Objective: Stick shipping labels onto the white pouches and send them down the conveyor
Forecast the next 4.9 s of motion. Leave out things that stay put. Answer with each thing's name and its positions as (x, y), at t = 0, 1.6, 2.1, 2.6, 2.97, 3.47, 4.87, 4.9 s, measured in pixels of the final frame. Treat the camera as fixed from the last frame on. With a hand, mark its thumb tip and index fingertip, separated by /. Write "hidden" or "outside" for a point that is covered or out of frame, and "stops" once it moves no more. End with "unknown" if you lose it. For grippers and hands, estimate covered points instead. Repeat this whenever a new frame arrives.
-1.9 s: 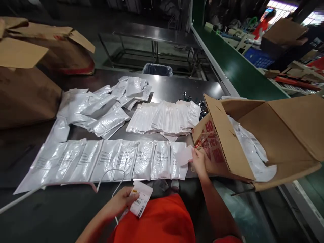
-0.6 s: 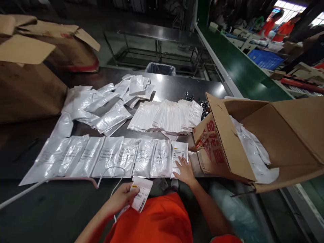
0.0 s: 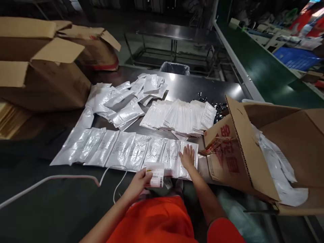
stack of shipping labels: (155, 176) (157, 186) (151, 174) (147, 169) (144, 183) (137, 177) (127, 184) (126, 184)
shipping label: hidden hidden (152, 170) (148, 165) (155, 153) stops
left hand: (156, 172)/(155, 169) (153, 194)/(155, 196) (148, 181)/(150, 179) (143, 166)/(147, 171) (142, 189)/(142, 196) (132, 185)/(137, 188) (121, 190)/(126, 198) (120, 191)/(126, 198)
right hand: (180, 152)/(184, 147) (162, 157)/(166, 148) (152, 160)/(153, 160) (151, 154)/(151, 157) (157, 143)/(157, 145) (146, 154)/(152, 145) (141, 141)/(145, 136) (140, 143)/(143, 137)

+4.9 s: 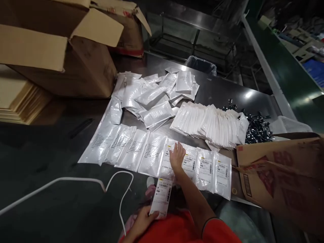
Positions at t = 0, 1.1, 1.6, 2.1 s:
stack of shipping labels: (161, 198) (143, 182) (143, 183) hidden
shipping label: hidden (145, 178) (153, 151) (154, 152)
left hand: (161, 208)/(161, 213) (145, 179)/(147, 178) (140, 185)/(144, 190) unknown
right hand: (169, 150)/(173, 144) (144, 177)/(145, 180) (156, 141)/(156, 140) (144, 150)/(150, 141)

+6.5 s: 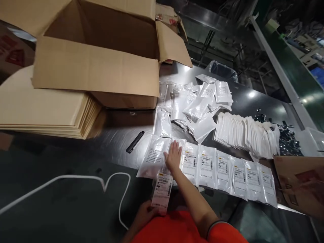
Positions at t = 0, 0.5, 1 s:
stack of shipping labels: (162, 192) (154, 189) (161, 193)
left hand: (161, 207)/(161, 206) (156, 202)/(156, 200) (162, 203)/(159, 190)
right hand: (167, 151)/(172, 143) (169, 152)/(170, 144) (162, 187)/(159, 185)

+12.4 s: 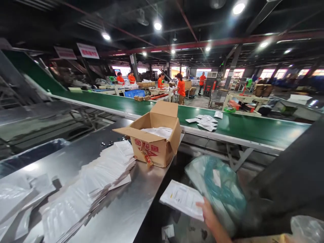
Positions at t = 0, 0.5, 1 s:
white pouch: (183, 199) (225, 124) (225, 124)
right hand: (197, 199)/(199, 196) (146, 205)/(149, 203) outside

